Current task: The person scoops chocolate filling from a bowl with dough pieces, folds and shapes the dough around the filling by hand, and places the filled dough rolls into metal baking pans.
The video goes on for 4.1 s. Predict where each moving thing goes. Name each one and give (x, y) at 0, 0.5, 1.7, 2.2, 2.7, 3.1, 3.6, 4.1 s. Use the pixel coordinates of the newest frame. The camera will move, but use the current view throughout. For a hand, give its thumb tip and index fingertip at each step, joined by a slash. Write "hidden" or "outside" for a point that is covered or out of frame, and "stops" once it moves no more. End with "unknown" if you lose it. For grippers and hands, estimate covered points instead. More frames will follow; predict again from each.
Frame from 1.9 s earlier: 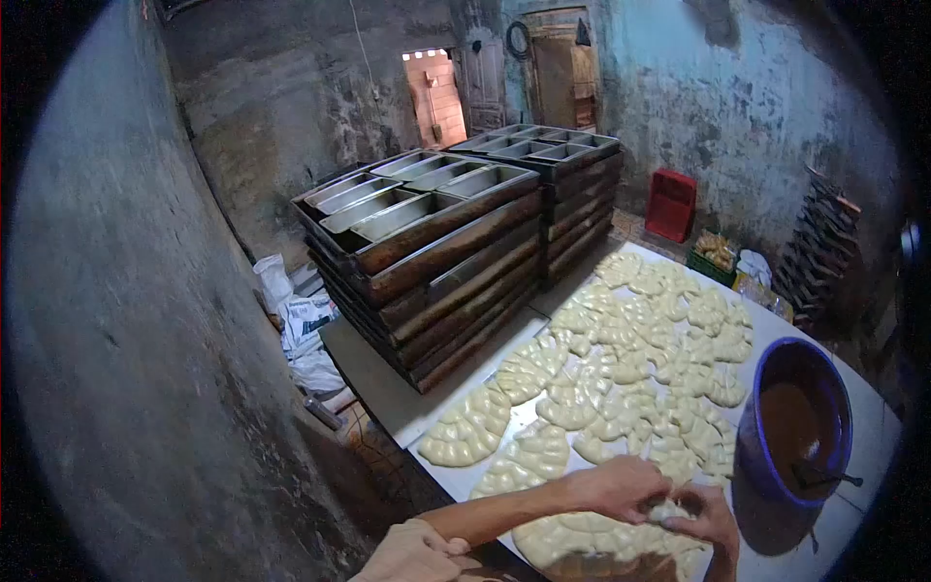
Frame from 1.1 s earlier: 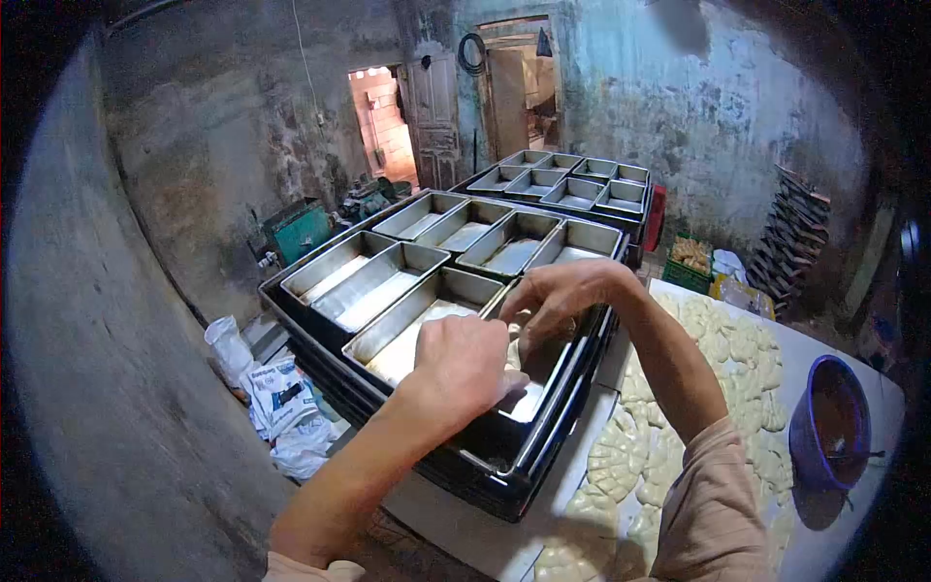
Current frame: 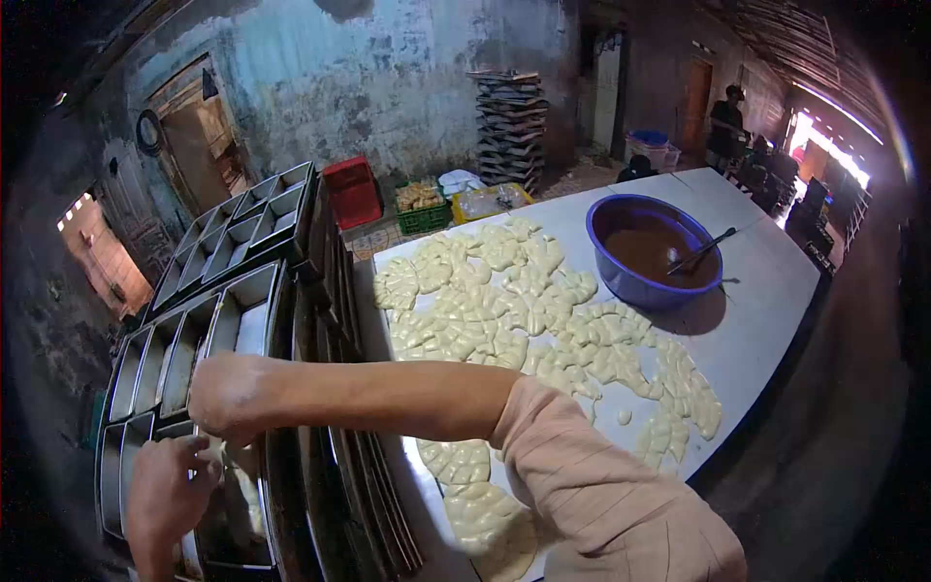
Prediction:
row of filled dough rolls: (243, 483) (239, 491) (247, 483) (295, 514) hidden hidden hidden hidden
left hand: (205, 472)/(197, 449) (225, 463)/(219, 441) (248, 547)/(226, 532) outside/(213, 560) outside (548, 507)/(540, 502) (581, 477)/(564, 474) (659, 405)/(648, 401)
right hand: (246, 431)/(235, 416) (249, 445)/(230, 421) (219, 400)/(226, 393) (382, 456)/(400, 432) (657, 405)/(652, 403) (695, 406)/(692, 408) (660, 349)/(672, 334) (675, 331)/(671, 324)

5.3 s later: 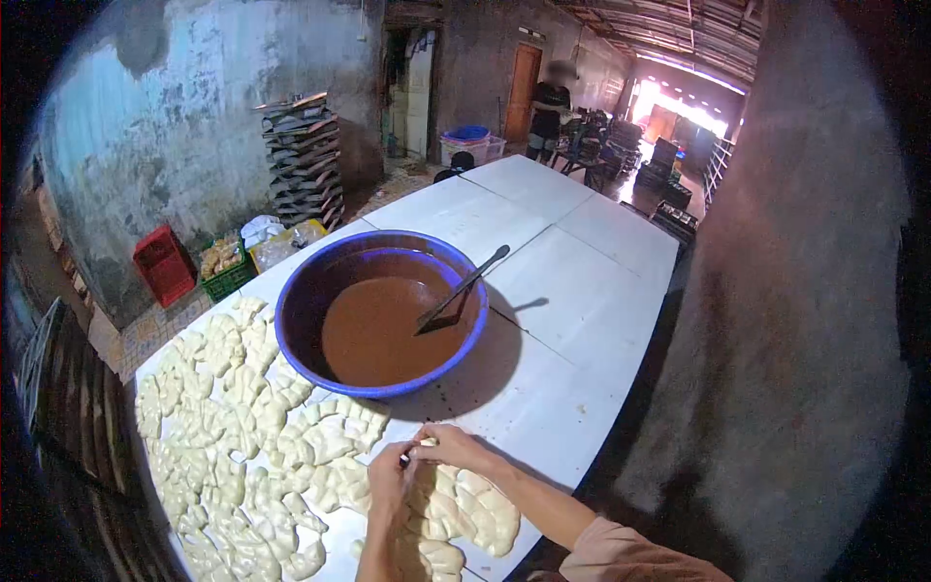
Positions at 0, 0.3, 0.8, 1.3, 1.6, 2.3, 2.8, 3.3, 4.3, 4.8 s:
pale dough piece: (426, 442) (430, 438) (514, 387) (533, 410) (543, 390) (629, 302) (633, 285) (651, 241) (654, 215) (652, 215)
left hand: (416, 455)/(413, 444) (421, 453)/(418, 443) (453, 445)/(417, 438) (532, 411)/(526, 411) (546, 390)/(537, 389) (630, 288)/(613, 283) (649, 269)/(625, 268) (659, 236)/(639, 237) (660, 213)/(645, 214) (659, 217)/(642, 212)
right hand: (412, 452)/(416, 444) (423, 448)/(421, 437) (515, 379)/(498, 389) (534, 407)/(528, 407) (545, 391)/(538, 390) (634, 304)/(625, 295) (635, 282)/(626, 281) (654, 235)/(648, 236) (655, 213)/(650, 214) (652, 211)/(650, 211)

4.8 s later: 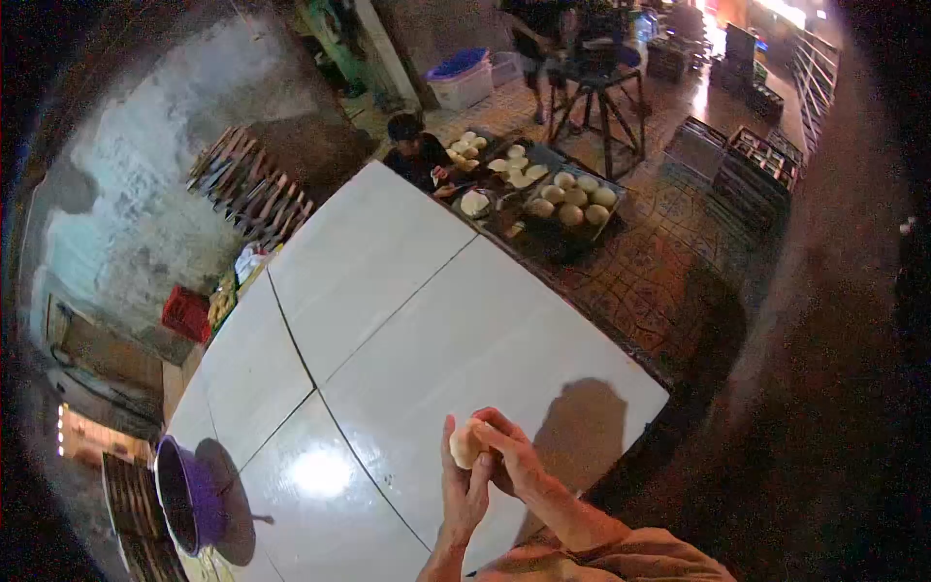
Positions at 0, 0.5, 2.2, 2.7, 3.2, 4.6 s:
pale dough piece: (465, 444) (443, 461) hidden (267, 569) outside (196, 539)
left hand: (487, 454)/(447, 420) (460, 477)/(455, 463) unknown
right hand: (479, 425)/(472, 421) (454, 446)/(445, 440) unknown

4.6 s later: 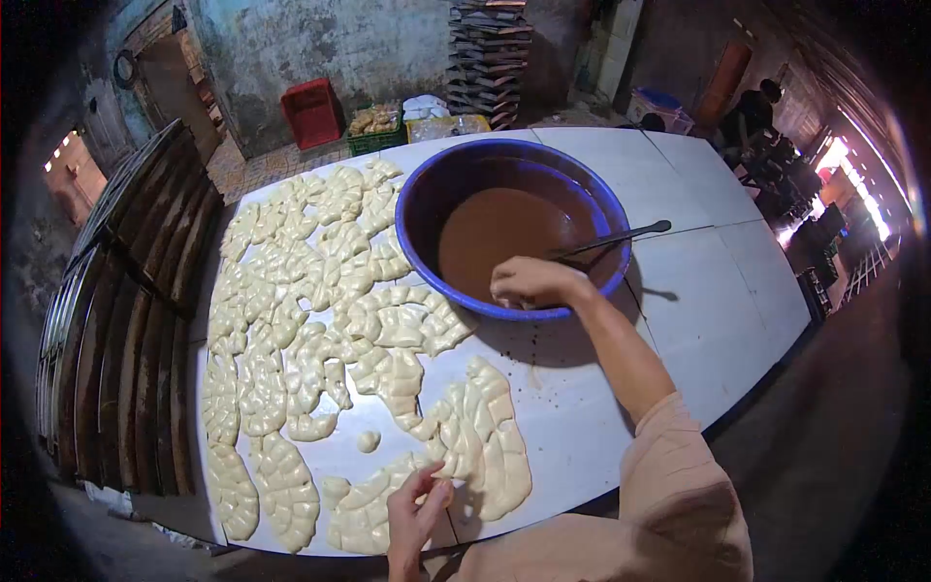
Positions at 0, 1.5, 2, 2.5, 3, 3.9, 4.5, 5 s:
pale dough piece: (511, 297) (534, 365) (531, 363) (535, 381) (542, 380) (556, 425) stops
left hand: (446, 483)/(441, 466) (509, 366)/(517, 361) (532, 374)/(526, 361) (533, 368)/(532, 364) (537, 383)/(538, 371) (546, 409)/(539, 408) (473, 403)/(454, 392) (497, 379)/(485, 372)
right hand: (499, 292)/(499, 294) (549, 385)/(547, 346) (543, 376)/(541, 361) (546, 378)/(537, 372) (552, 379)/(550, 364) (564, 427)/(561, 415) (473, 374)/(474, 357) (492, 368)/(493, 360)

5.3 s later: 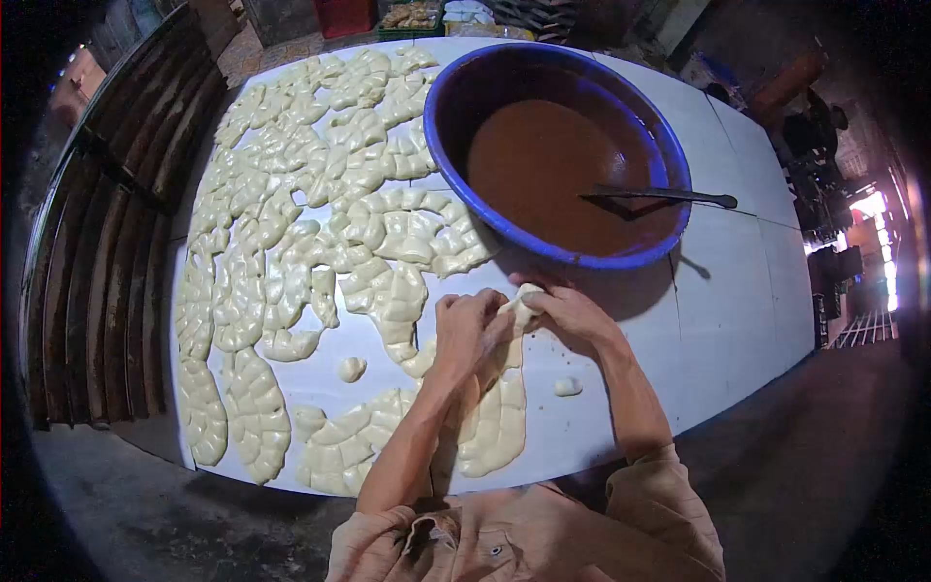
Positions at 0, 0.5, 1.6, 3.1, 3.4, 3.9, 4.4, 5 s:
pale dough piece: (527, 300) (527, 298) (524, 314) (545, 347) (621, 224) (564, 232) (587, 224) (574, 300)
left hand: (511, 316)/(502, 305) (528, 318)/(513, 294) (499, 316)/(496, 291) (568, 359)/(514, 283) (503, 341)/(484, 296) (483, 346)/(481, 324) (539, 315)/(541, 298) (543, 294)/(545, 288)
right hand: (526, 299)/(516, 300) (523, 304)/(518, 301) (521, 327)/(518, 309) (549, 329)/(533, 319) (618, 212)/(609, 205) (554, 233)/(549, 229) (574, 199)/(565, 205) (567, 329)/(580, 282)

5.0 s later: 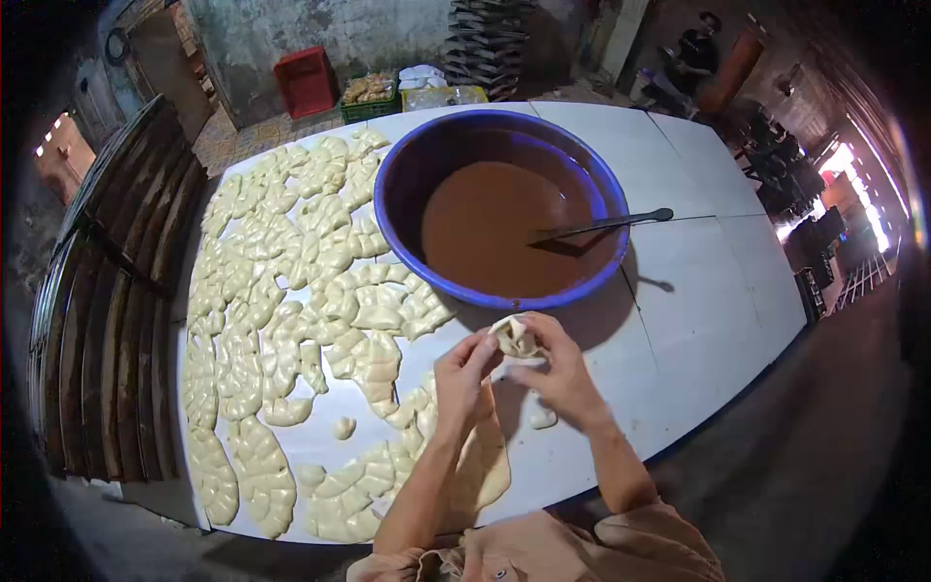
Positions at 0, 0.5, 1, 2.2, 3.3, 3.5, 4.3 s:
pale dough piece: (515, 338) (504, 361) (534, 372) (554, 427) stops
pale dough piece: (469, 362) (469, 362) (469, 362) (469, 362) (485, 361) (490, 371) (493, 366)
left hand: (490, 338)/(495, 332) (505, 337)/(511, 341) (529, 367)/(537, 353) (552, 450)/(547, 397) (473, 381)/(465, 368) (464, 380)/(457, 373) (489, 375)/(479, 363)
right hand: (517, 364)/(521, 321) (515, 378)/(510, 357) (540, 356)/(547, 351) (556, 413)/(553, 405) (479, 361)/(478, 355) (492, 365)/(491, 359) (494, 372)/(490, 360)

